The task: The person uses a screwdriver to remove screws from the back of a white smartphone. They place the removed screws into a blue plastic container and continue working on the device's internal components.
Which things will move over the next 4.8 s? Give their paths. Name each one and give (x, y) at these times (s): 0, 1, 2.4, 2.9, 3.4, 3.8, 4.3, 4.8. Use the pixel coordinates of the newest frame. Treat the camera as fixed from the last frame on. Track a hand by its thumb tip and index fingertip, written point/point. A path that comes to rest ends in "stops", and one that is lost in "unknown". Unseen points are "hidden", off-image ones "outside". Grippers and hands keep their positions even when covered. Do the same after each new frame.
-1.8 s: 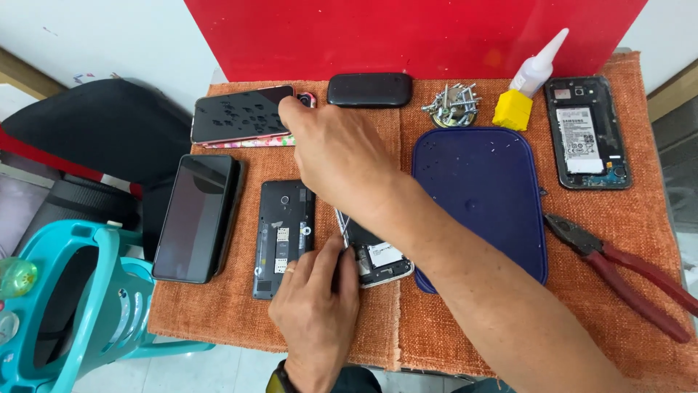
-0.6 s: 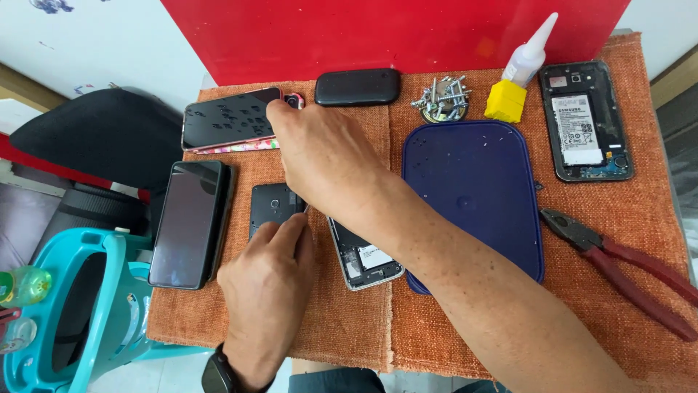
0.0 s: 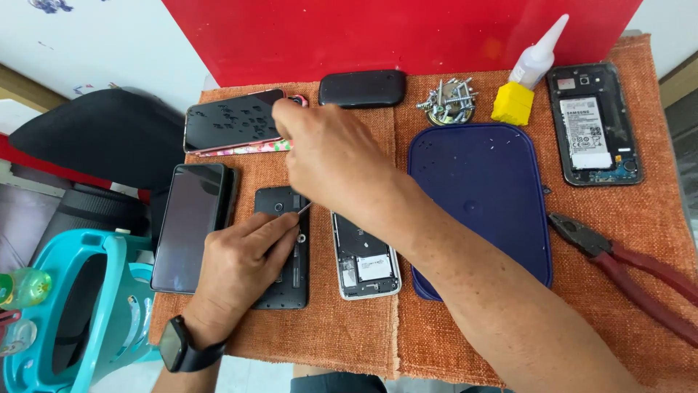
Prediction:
small blue-handled screwdriver: (301, 211) (309, 215) (311, 212) (312, 209) (316, 213) (319, 214) (321, 204) (315, 207)
left hand: (295, 227)/(294, 218) (306, 229)/(301, 225) (306, 231)/(306, 220) (309, 225)/(307, 213) (315, 230)/(312, 226) (319, 227)/(314, 223) (305, 226)/(307, 236) (304, 222)/(303, 230)
right hand: (309, 146)/(296, 147) (319, 146)/(320, 126) (302, 133)/(315, 126) (317, 143)/(313, 134) (327, 137)/(319, 114) (321, 139)/(332, 127) (315, 140)/(317, 129) (325, 150)/(307, 127)

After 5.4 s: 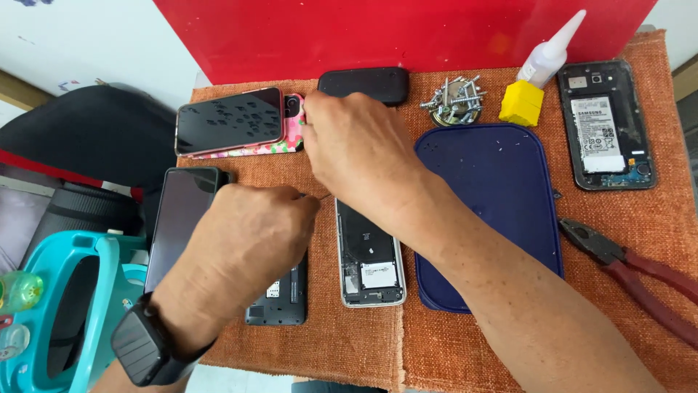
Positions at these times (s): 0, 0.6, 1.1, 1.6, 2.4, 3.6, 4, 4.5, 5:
small blue-handled screwdriver: (322, 198) hidden hidden hidden (332, 211) (328, 209) (336, 216) stops
left hand: (290, 221)/(296, 226) (302, 227)/(307, 228) (309, 235)/(317, 234) (313, 246)/(321, 229) (323, 230)/(327, 222) (313, 232)/(322, 224) (335, 237)/(336, 220) (336, 245)/(338, 218) (331, 246)/(337, 217)
right hand: (314, 126)/(325, 132) (318, 143)/(314, 129) (323, 134)/(318, 125) (329, 147)/(311, 129) (322, 136)/(318, 117) (338, 130)/(333, 125) (334, 133)/(330, 125) (324, 132)/(338, 119) (337, 146)/(320, 112)

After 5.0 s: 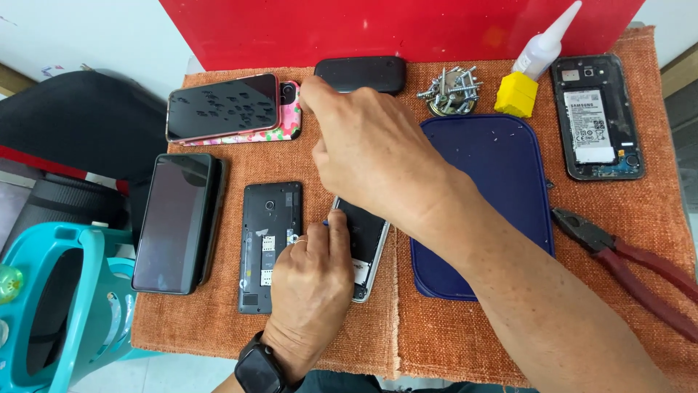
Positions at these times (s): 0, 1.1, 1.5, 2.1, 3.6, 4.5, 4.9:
left hand: (326, 237)/(331, 209) (334, 229)/(333, 214) (319, 225)/(327, 221) (312, 218)/(323, 221) (316, 233)/(322, 236) (321, 226)/(331, 211) (324, 222)/(332, 216)
right hand: (333, 136)/(316, 101) (325, 115)/(340, 105) (334, 118)/(337, 109) (332, 119)/(337, 104) (342, 133)/(317, 123) (342, 131)/(315, 98) (338, 129)/(325, 83)

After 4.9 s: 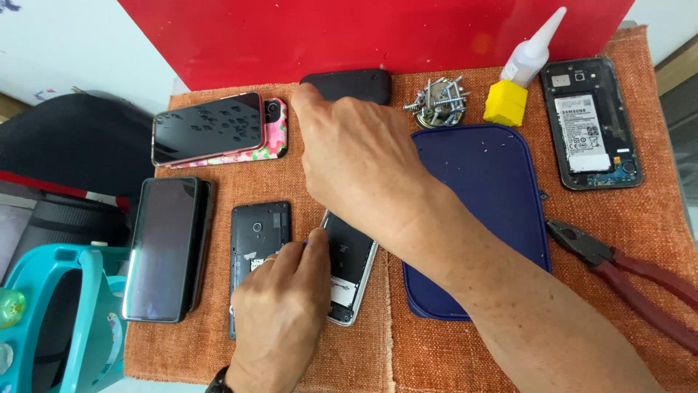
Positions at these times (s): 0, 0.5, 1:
small blue-handled screwdriver: (321, 227) (322, 224) (324, 213)
left hand: (310, 244)/(318, 238) (300, 239)/(315, 245) (297, 248)/(307, 250)
right hand: (320, 149)/(305, 103) (300, 137)/(311, 114) (316, 136)/(311, 124)

